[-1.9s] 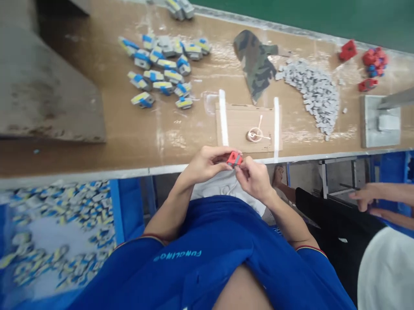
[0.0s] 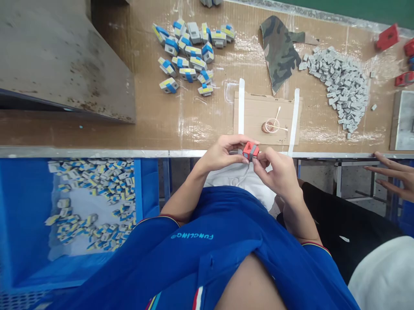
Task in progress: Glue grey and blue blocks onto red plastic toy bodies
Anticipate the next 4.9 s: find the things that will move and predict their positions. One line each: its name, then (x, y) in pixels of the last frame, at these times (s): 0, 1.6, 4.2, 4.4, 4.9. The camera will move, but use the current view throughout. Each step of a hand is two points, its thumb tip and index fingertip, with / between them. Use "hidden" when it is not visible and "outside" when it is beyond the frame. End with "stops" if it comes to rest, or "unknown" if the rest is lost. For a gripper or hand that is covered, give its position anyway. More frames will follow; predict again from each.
red and grey toy body: (250, 151) (240, 150) hidden hidden hidden
red and grey toy body: hidden hidden (16, 189) (165, 194) (229, 210)
left hand: (253, 165)/(256, 147) (253, 162)/(246, 153) (28, 206)/outside (162, 206)/(162, 183) (226, 221)/(233, 208)

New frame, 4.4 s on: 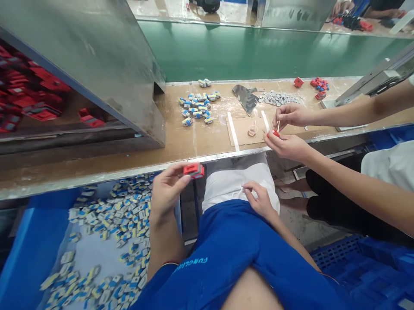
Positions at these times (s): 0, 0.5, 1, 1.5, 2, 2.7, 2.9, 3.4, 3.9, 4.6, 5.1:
red and grey toy body: (193, 170) (238, 186) (242, 185) (240, 184) (242, 183) (244, 184) (244, 184) (244, 184) (243, 180) (234, 162) (239, 144)
left hand: (193, 176)/(190, 165) (238, 193)/(241, 183) (242, 196)/(244, 181) (239, 183)/(240, 178) (241, 178)/(243, 178) (241, 179)/(242, 178) (241, 179)/(242, 179) (241, 179)/(241, 179) (241, 179)/(241, 176) (236, 163)/(235, 158) (242, 147)/(240, 141)
right hand: (246, 190)/(242, 188) (241, 194)/(242, 177) (242, 193)/(243, 181) (239, 192)/(240, 181) (241, 189)/(241, 179) (242, 189)/(241, 180) (242, 189)/(241, 180) (241, 190)/(240, 180) (241, 186)/(240, 178) (249, 163)/(247, 153) (256, 123)/(256, 122)

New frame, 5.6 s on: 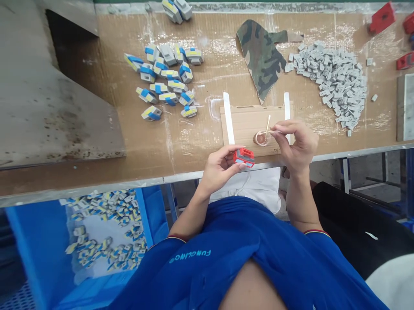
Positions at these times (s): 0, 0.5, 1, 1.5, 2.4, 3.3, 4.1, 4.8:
cotton swab: (268, 132) (275, 135) (272, 148) (261, 152) (259, 154) (273, 140) stops
right hand: (272, 132)/(273, 133) (282, 133)/(287, 135) (275, 150)/(283, 150) (262, 156)/(268, 153) (258, 159)/(262, 161) (277, 143)/(279, 144) (316, 104)/(315, 99) (310, 114)/(309, 112)

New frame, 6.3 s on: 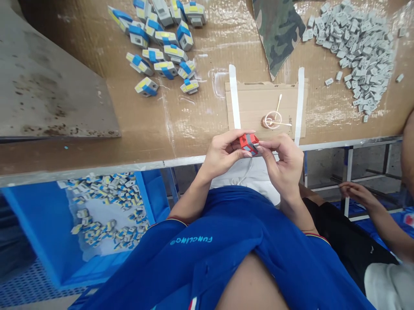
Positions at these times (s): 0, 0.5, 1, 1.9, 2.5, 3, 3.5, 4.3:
red and grey toy body: (249, 143) (245, 140) (251, 149) (252, 149) (251, 149) (251, 154) (254, 159) (252, 154)
small grey plastic piece: (256, 146) (252, 142) (257, 155) hidden hidden hidden hidden hidden
left hand: (255, 158)/(256, 134) (254, 153)/(252, 132) (254, 164)/(259, 138) (254, 162)/(257, 141) (252, 160)/(257, 142) (253, 166)/(257, 149) (253, 168)/(264, 151) (253, 166)/(260, 147)
right hand: (260, 147)/(259, 150) (256, 142)/(254, 154) (258, 153)/(260, 159) (260, 157)/(261, 163) (257, 159)/(260, 166) (255, 163)/(264, 172) (258, 167)/(264, 176) (256, 162)/(262, 171)

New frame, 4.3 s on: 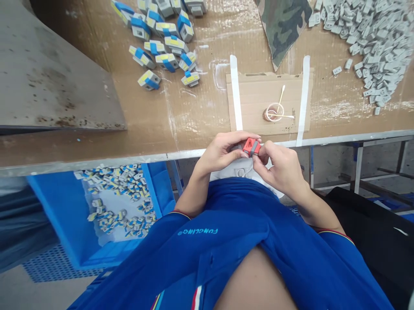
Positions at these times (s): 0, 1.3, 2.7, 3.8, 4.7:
red and grey toy body: (252, 147) (258, 142) (254, 140) stops
cotton swab: (283, 116) (283, 116) (293, 108) (274, 134) (273, 135)
left hand: (252, 159)/(260, 140) (260, 156)/(262, 135) (256, 152)/(256, 133) (259, 151)/(260, 132) (259, 151)/(260, 134)
right hand: (256, 156)/(262, 164) (290, 128)/(302, 108) (302, 103)/(293, 107) (275, 137)/(280, 132) (276, 139)/(275, 138)

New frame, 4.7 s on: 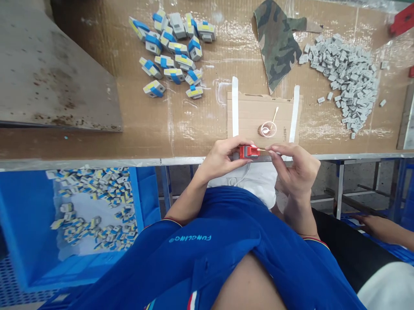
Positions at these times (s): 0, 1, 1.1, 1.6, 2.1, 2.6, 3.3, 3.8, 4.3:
red and grey toy body: (249, 152) (248, 152) (248, 152) (193, 160) (172, 161) (205, 162) (225, 158) (239, 178) (232, 181)
cotton swab: (267, 150) (280, 130) stops
grey, blue and yellow block: (195, 91) (195, 91) (195, 91) (197, 91) (196, 108) (223, 152) (240, 144) (246, 156) (238, 157)
left hand: (253, 163)/(255, 147) (251, 164)/(253, 147) (251, 163)/(253, 146) (199, 173)/(196, 152) (174, 174)/(175, 147) (210, 177)/(212, 150) (229, 168)/(230, 142) (236, 193)/(241, 152) (228, 190)/(236, 152)
right hand: (268, 153)/(268, 153) (288, 132)/(286, 132) (279, 133)/(278, 126) (200, 94)/(191, 89) (189, 121)/(180, 100) (215, 166)/(215, 152) (220, 173)/(230, 137) (235, 188)/(246, 153) (234, 191)/(245, 159)

